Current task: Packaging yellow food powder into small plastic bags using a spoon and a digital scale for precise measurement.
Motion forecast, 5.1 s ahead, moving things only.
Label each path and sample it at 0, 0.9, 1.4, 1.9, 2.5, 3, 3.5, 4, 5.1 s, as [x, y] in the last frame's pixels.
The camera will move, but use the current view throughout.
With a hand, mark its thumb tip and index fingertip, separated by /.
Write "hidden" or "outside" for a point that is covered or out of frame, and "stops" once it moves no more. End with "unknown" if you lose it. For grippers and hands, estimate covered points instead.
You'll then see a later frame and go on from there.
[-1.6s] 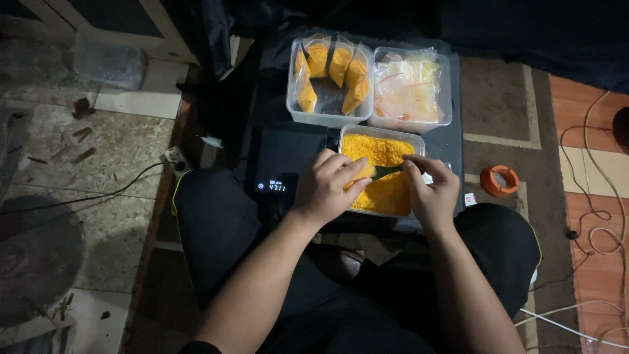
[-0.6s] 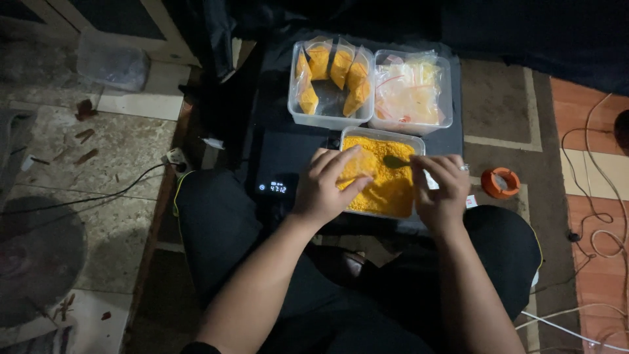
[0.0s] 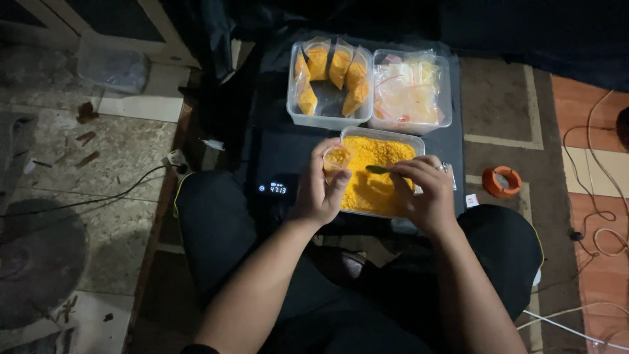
small dark green spoon: [384, 170] [373, 177] [373, 181] [377, 177] [381, 184] [383, 185] [391, 170] [387, 175] [376, 177]
right hand: [391, 175]/[388, 172] [385, 184]/[377, 180] [380, 184]/[374, 183] [387, 179]/[382, 176] [387, 184]/[386, 183] [393, 177]/[394, 179] [404, 165]/[404, 169] [396, 169]/[398, 171] [387, 177]/[384, 173]

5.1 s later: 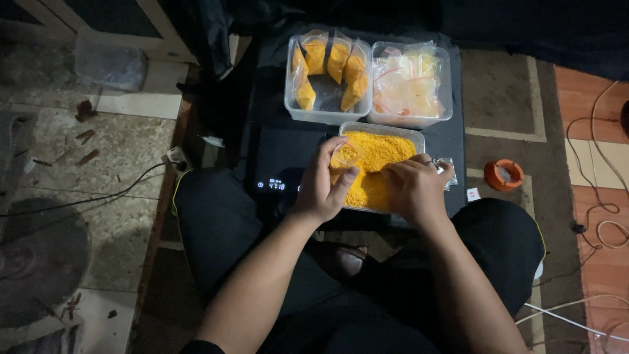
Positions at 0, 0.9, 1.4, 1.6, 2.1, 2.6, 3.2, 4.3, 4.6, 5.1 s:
small dark green spoon: [375, 172] [384, 159] [383, 173] [381, 178] [377, 174] [382, 161] [379, 176] [375, 158] [370, 153] [374, 173]
right hand: [386, 172]/[384, 168] [391, 163]/[395, 161] [387, 175]/[385, 173] [385, 176]/[386, 177] [385, 175]/[382, 176] [391, 161]/[387, 164] [382, 183]/[385, 174] [385, 163]/[384, 163] [379, 161]/[377, 158] [384, 174]/[380, 173]

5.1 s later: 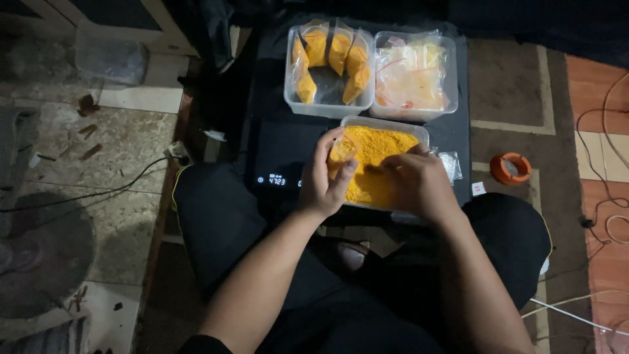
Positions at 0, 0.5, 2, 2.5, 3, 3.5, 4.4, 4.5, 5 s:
small dark green spoon: [375, 168] [390, 163] [384, 167] [389, 170] [394, 173] stops
small plastic bag of yellow powder: [342, 150] [339, 150] [340, 150] [350, 149] [333, 74] [323, 71] [331, 70] [332, 70] [337, 69]
small plastic bag of yellow powder: [306, 87] [306, 87] [306, 87] [306, 87] [306, 87] [306, 87] [307, 77] [311, 75] [332, 152]
left hand: [353, 164]/[342, 131] [350, 164]/[341, 131] [352, 158]/[339, 127] [361, 170]/[334, 122] [317, 147]/[277, 103] [296, 131]/[282, 103] [250, 126]/[251, 117] [247, 126]/[248, 118] [347, 176]/[289, 115]
right hand: [387, 170]/[382, 168] [398, 165]/[394, 159] [387, 180]/[389, 166] [345, 171]/[359, 134] [345, 65]/[346, 52] [328, 58]/[330, 45] [293, 92]/[297, 42] [299, 90]/[300, 42] [338, 158]/[330, 94]

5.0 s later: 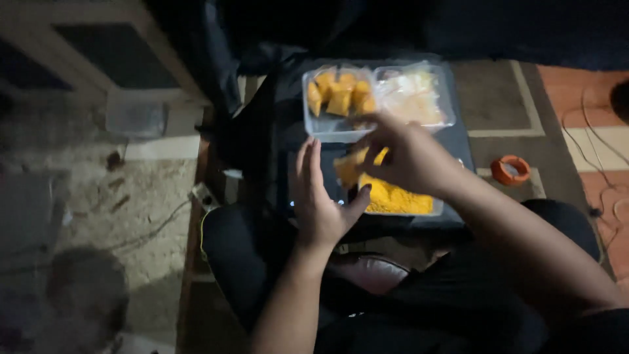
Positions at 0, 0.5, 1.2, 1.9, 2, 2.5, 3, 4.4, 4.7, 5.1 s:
small plastic bag of yellow powder: [350, 167] [362, 209] [415, 217] [405, 233] [403, 238] [418, 229] [354, 198] [397, 220] [399, 227] [398, 226]
left hand: [368, 183]/[317, 139] [388, 212]/[374, 185] [441, 230]/[433, 197] [386, 202]/[400, 212] [397, 218]/[361, 164] [452, 241]/[439, 212] [375, 204]/[375, 187] [418, 227]/[417, 199] [416, 230]/[422, 208] [422, 230]/[421, 205]
right hand: [359, 169]/[347, 119] [430, 201]/[422, 161] [410, 242]/[410, 194] [391, 254]/[393, 239] [391, 255]/[393, 243] [412, 241]/[406, 229] [404, 238]/[400, 224] [419, 229]/[421, 213] [421, 225]/[420, 220] [413, 227]/[418, 218]

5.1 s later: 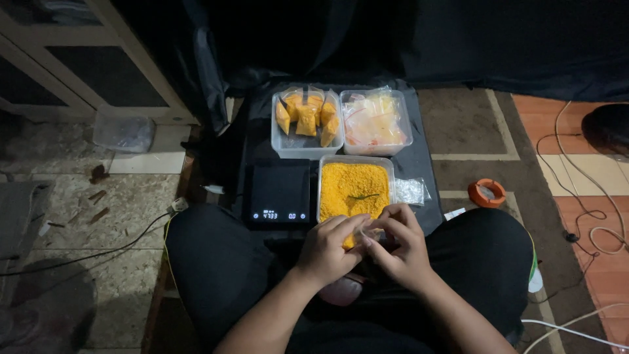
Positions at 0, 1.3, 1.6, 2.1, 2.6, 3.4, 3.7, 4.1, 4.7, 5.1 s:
small plastic bag of yellow powder: [354, 238] [331, 216] [245, 171] [230, 160] [255, 176] [259, 179] [279, 201] [504, 242] [464, 251] [437, 257]
left hand: [371, 240]/[370, 216] [354, 229]/[346, 196] [267, 173]/[257, 143] [245, 155]/[236, 135] [272, 173]/[263, 150] [266, 171]/[267, 160] [278, 185]/[287, 171] [510, 251]/[546, 214] [548, 285]/[555, 277] [454, 284]/[487, 268]
right hand: [362, 237]/[368, 229] [377, 231]/[379, 225] [442, 295]/[422, 303] unknown

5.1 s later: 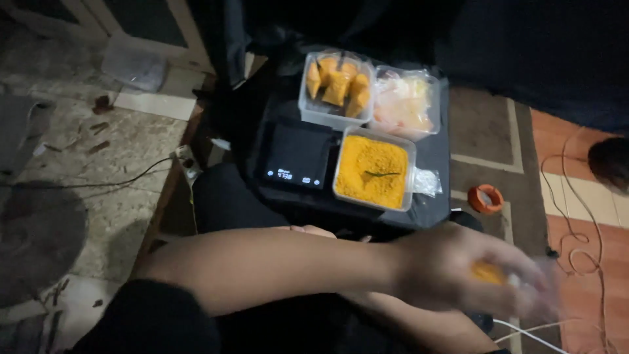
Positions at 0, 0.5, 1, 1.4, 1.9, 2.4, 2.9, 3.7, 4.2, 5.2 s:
small dark green spoon: [381, 175] [381, 175] [381, 175] [381, 175] [381, 175] [381, 175] [409, 166] [382, 177] [393, 167] [378, 178]
small plastic bag of yellow powder: [494, 274] [513, 288] [528, 299] [539, 307] [325, 232] [315, 238] [307, 235] [306, 235] [301, 234] [306, 233]
left hand: [528, 312]/[543, 296] outside unknown
right hand: [280, 291]/[273, 298] [256, 275]/[247, 282] [268, 285]/[246, 282] [324, 261]/[287, 263] [417, 246]/[363, 245] [400, 194]/[416, 179] [415, 166]/[409, 161] [385, 190]/[380, 175] [401, 172]/[394, 168] [383, 181]/[383, 175]

